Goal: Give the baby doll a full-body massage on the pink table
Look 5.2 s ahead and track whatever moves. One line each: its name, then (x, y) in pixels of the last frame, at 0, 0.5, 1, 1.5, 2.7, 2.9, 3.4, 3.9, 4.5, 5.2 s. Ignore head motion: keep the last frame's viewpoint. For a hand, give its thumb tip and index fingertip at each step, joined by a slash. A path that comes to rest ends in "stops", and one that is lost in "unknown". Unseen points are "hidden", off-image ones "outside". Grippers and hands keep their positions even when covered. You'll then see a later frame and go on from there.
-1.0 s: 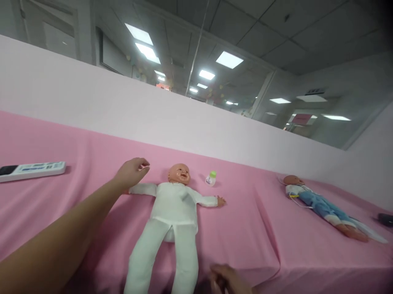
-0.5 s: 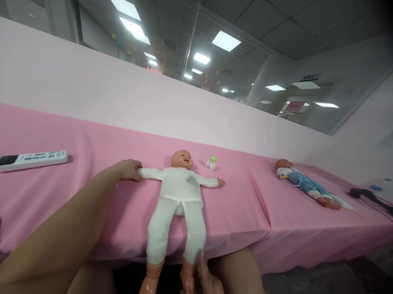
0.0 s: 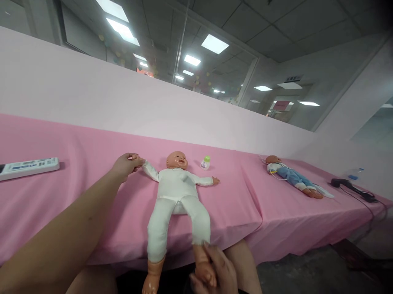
left hand: (145, 161)/(139, 158) (175, 177)/(177, 172) (156, 162)/(155, 165) (170, 168)/(169, 165) (154, 162)/(153, 162) (168, 169)/(170, 162) (170, 173)/(173, 165) (153, 162)/(151, 167) (170, 176)/(174, 166) unknown
right hand: (197, 270)/(205, 242) (188, 191)/(192, 179) (196, 212)/(201, 194) (198, 253)/(202, 226) (193, 261)/(193, 236) (192, 225)/(196, 204) (180, 202)/(184, 185) (195, 262)/(194, 238) (181, 193)/(183, 180) (190, 267)/(188, 240)

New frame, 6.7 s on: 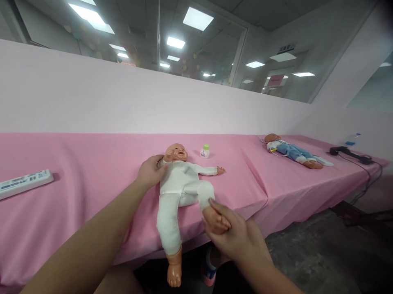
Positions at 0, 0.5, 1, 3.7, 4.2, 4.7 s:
right hand: (208, 220)/(208, 201) (198, 202)/(198, 183) (203, 250)/(199, 228) unknown

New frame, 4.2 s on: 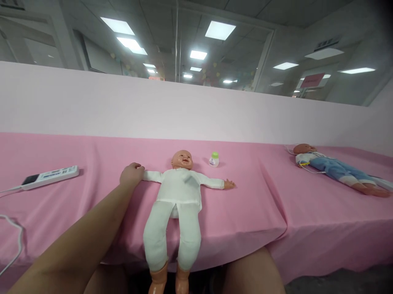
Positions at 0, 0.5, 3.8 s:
baby doll in white outfit: (179, 198) (179, 198) (207, 196)
left hand: (142, 169)/(142, 167) (159, 169)/(161, 167) (215, 185)/(190, 161)

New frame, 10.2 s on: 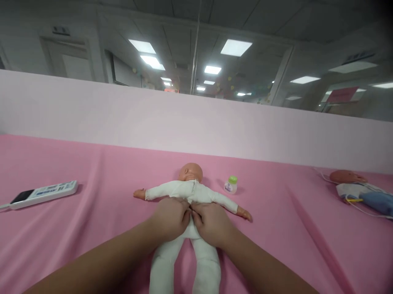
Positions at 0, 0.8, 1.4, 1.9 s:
left hand: (188, 214)/(191, 216) (189, 202)/(185, 209) (189, 206)/(194, 192) (188, 210)/(195, 193)
right hand: (195, 216)/(190, 218) (197, 209)/(192, 212) (199, 204)/(193, 203) (196, 209)/(197, 193)

